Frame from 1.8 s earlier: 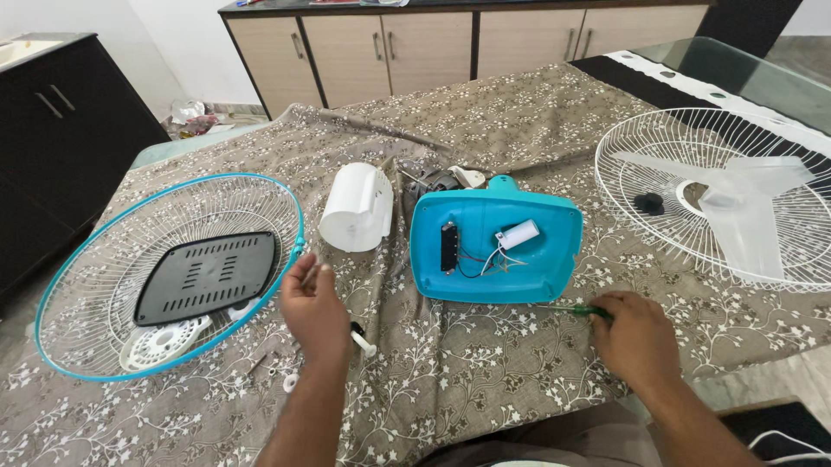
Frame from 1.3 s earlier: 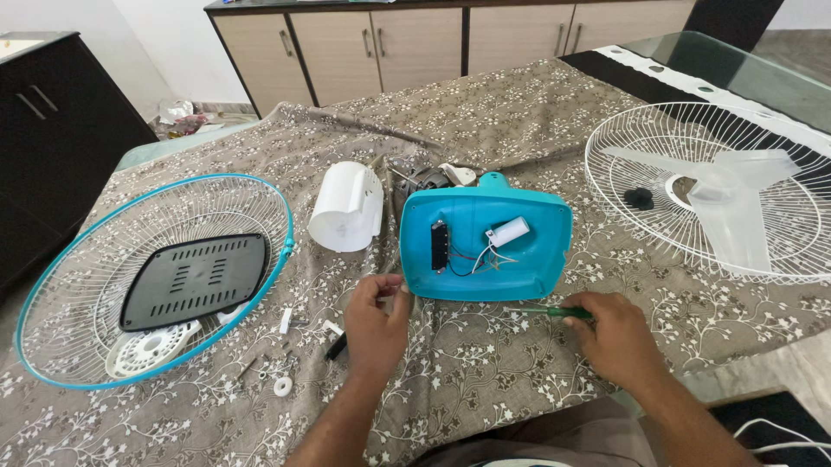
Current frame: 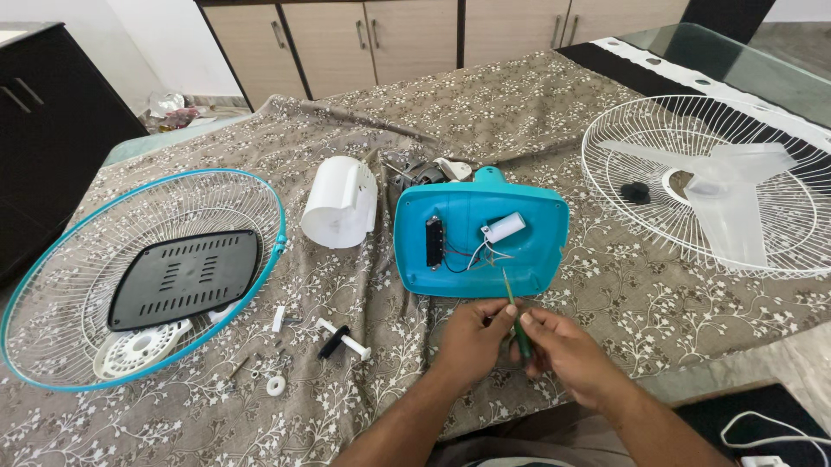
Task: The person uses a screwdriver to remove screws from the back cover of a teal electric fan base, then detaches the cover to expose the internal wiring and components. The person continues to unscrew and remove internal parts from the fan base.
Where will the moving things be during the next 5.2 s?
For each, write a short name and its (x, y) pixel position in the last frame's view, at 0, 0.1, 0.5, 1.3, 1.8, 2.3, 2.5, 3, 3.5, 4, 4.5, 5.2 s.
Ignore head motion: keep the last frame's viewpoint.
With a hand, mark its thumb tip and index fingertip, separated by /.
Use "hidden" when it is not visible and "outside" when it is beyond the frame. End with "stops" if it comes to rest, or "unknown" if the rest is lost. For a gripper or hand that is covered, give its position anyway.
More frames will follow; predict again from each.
green-handled screwdriver: (515, 320) (518, 321) (543, 312) (559, 291) (494, 312) (494, 309) (495, 309) (496, 308) (504, 302) (494, 293) (501, 302) (493, 307)
teal fan base with motor: (480, 240) (480, 240) (480, 240) (507, 231) stops
left hand: (514, 311)/(526, 311) (518, 310)/(528, 314) (455, 286)/(433, 269) (457, 287)/(431, 255) (468, 275)/(441, 251) (468, 276)/(447, 260) (468, 275)/(446, 259) (468, 276)/(445, 269) (468, 277)/(447, 260) (470, 277)/(449, 269) stops
right hand: (525, 319)/(510, 330) (527, 319)/(512, 332) (547, 309)/(533, 313) (559, 291)/(549, 289) (497, 306)/(478, 311) (499, 304)/(479, 308) (499, 304)/(479, 308) (500, 303)/(479, 308) (511, 296)/(488, 304) (493, 296)/(488, 303) (507, 297)/(493, 306) (499, 304)/(483, 308)

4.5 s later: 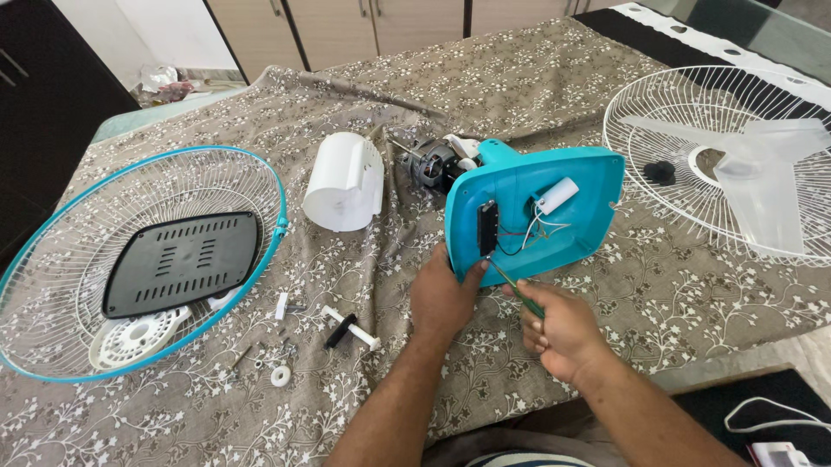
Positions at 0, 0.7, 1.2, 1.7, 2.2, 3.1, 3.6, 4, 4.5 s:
left hand: (484, 264)/(461, 254) (486, 263)/(461, 256) (486, 265)/(461, 255) (489, 267)/(460, 256) (486, 265)/(459, 253) (483, 264)/(452, 239) (493, 276)/(487, 235) (490, 268)/(480, 231) (486, 275)/(459, 228)
right hand: (525, 285)/(509, 295) (516, 293)/(499, 297) (510, 287)/(505, 292) (509, 291)/(516, 284) (507, 293)/(518, 281) (519, 282)/(531, 270) (512, 290)/(514, 281) (505, 282)/(513, 271) (503, 285)/(511, 273)

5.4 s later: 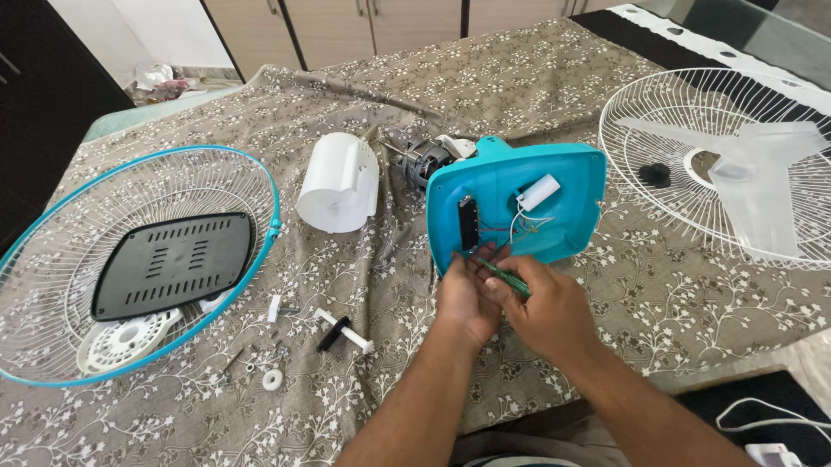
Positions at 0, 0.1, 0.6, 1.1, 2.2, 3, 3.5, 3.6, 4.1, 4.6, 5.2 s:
green-handled screwdriver: (503, 275) (505, 276) (501, 279) (506, 291) (484, 288) (478, 282) (477, 283) (478, 284) stops
right hand: (492, 282)/(504, 265) (497, 276)/(506, 264) (497, 285)/(506, 272) (516, 294)/(501, 290) (495, 294)/(481, 294) (490, 290)/(481, 288) (493, 294)/(482, 292) (493, 296)/(483, 292) (497, 298)/(480, 291) (488, 291)/(480, 288) (498, 295)/(486, 292)

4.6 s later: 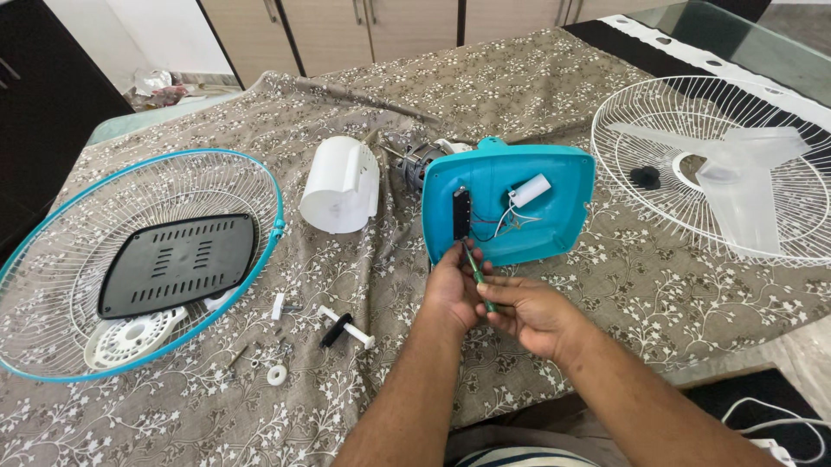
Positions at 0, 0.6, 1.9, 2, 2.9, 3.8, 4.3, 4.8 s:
green-handled screwdriver: (479, 276) (482, 280) (475, 272) (476, 272) (476, 276) (499, 258) (513, 261) (514, 259)
right hand: (486, 287)/(478, 284) (496, 290)/(484, 288) (489, 279)/(482, 280) (487, 280)/(483, 275) (487, 282)/(480, 272) (503, 276)/(490, 264) (515, 270)/(511, 254) (515, 269)/(514, 253)

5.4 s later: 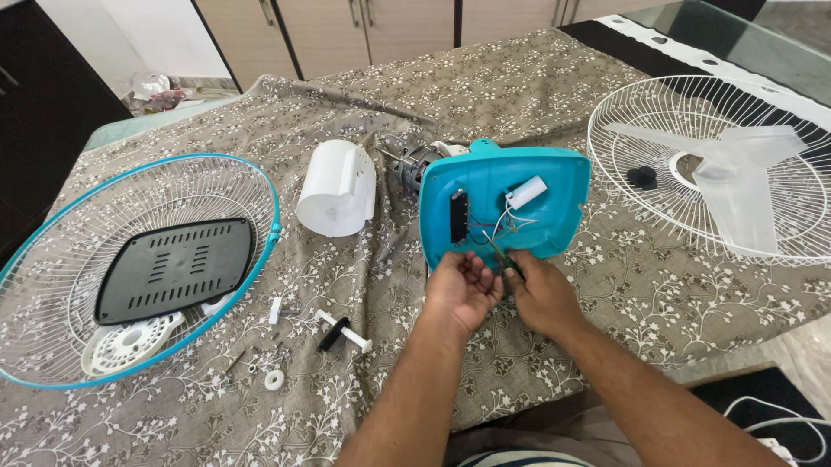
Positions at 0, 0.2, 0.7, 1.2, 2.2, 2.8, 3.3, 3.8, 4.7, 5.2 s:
green-handled screwdriver: (506, 259) (506, 259) (501, 261) (500, 263) (513, 257) (519, 262) (483, 246) (480, 246) (479, 229) (480, 240)
left hand: (464, 253)/(471, 255) (465, 253)/(477, 256) (329, 288)/(327, 275) (287, 323)/(285, 318) (436, 268)/(425, 255) (460, 240)/(422, 172) (458, 231)/(437, 164) (460, 233)/(433, 168) (457, 233)/(438, 170) (461, 227)/(441, 169)
right hand: (508, 272)/(507, 257) (508, 273)/(508, 257) (504, 274)/(505, 260) (503, 276)/(506, 261) (515, 267)/(517, 255) (512, 269)/(517, 252) (486, 241)/(471, 236) (490, 240)/(466, 238) (481, 227)/(473, 225) (478, 246)/(474, 228)

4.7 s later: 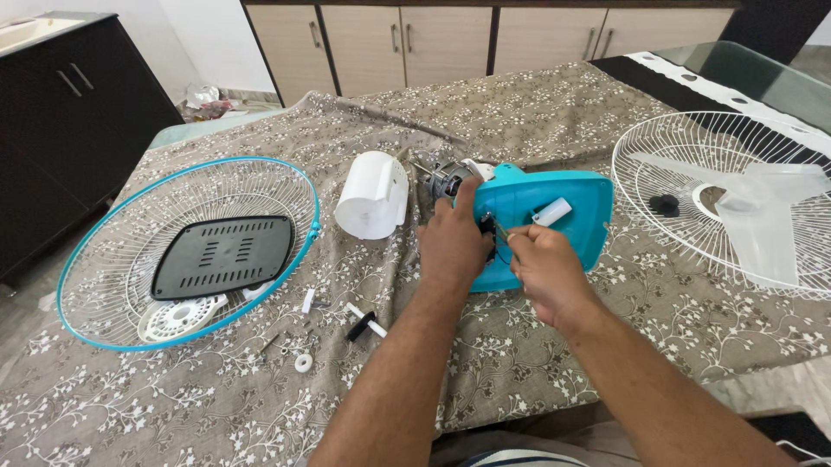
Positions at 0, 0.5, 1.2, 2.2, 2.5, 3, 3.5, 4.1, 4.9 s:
left hand: (486, 240)/(473, 181) (490, 235)/(476, 180) (481, 231)/(468, 188) (477, 234)/(482, 206) stops
right hand: (508, 237)/(501, 235) (506, 252)/(502, 236) (505, 247)/(516, 238) stops

